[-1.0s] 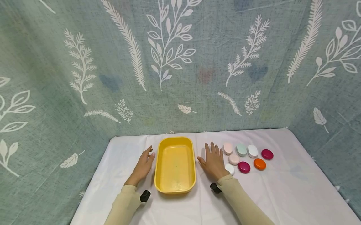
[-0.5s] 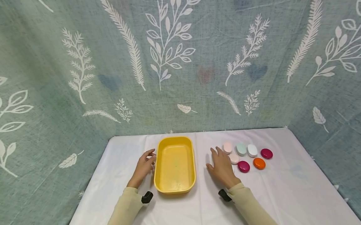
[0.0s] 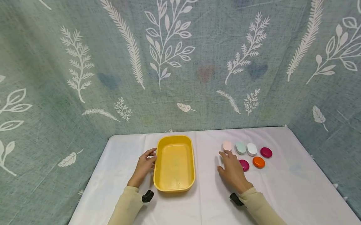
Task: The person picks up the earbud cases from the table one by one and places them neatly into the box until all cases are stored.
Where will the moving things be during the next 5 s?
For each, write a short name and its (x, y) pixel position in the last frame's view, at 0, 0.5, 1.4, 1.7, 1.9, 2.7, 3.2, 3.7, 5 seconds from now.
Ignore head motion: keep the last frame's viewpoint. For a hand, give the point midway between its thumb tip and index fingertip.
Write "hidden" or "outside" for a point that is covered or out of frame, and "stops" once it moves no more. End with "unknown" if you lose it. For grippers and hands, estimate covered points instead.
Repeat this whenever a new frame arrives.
round white earbud case: (227, 167) (226, 167) (220, 162) (213, 157) (208, 153) (190, 147) (182, 146) (176, 146) (170, 148)
right hand: (215, 161) (221, 168) (213, 163) (206, 157) (201, 154) (182, 148) (174, 147) (168, 147) (163, 148)

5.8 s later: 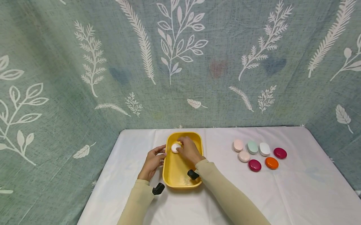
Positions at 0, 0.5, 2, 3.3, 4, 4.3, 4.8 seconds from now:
round magenta earbud case: (255, 166) (255, 166) (255, 166) (254, 165) (252, 163) (245, 160) (229, 153)
right hand: (172, 145) (174, 143) (230, 151) (249, 167) (247, 165) (240, 161) (225, 155)

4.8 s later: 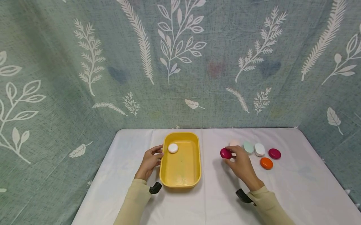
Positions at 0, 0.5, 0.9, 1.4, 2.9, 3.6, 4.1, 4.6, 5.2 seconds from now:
round magenta earbud case: (226, 153) (209, 147) (195, 143) (187, 141) (182, 143) (185, 146) stops
right hand: (221, 155) (203, 149) (190, 144) (180, 142) (176, 144) (185, 141) (213, 145) (232, 153) (236, 158)

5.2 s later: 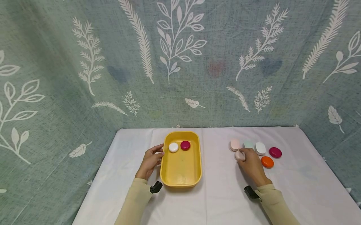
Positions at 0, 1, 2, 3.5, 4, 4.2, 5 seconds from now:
round pale pink earbud case: (240, 156) (237, 153) (204, 143) (175, 149) (174, 152) (174, 153) (174, 159)
right hand: (236, 157) (233, 155) (199, 143) (169, 150) (168, 153) (168, 153) (195, 143)

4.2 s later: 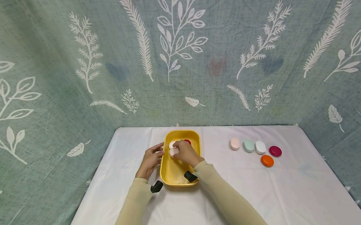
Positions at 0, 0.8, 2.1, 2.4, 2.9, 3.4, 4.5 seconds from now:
oblong pale pink earbud case: (235, 144) (235, 144) (235, 143) (235, 144) (233, 143) (225, 143) (196, 145)
right hand: (168, 153) (195, 142) (234, 143) (233, 143) (229, 143) (220, 142) (189, 145)

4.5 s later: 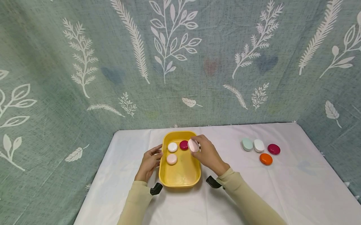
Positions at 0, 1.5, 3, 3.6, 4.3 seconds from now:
oblong pale pink earbud case: (193, 146) (182, 152) (183, 156) stops
right hand: (187, 146) (176, 155) (211, 143) (238, 144) (240, 145)

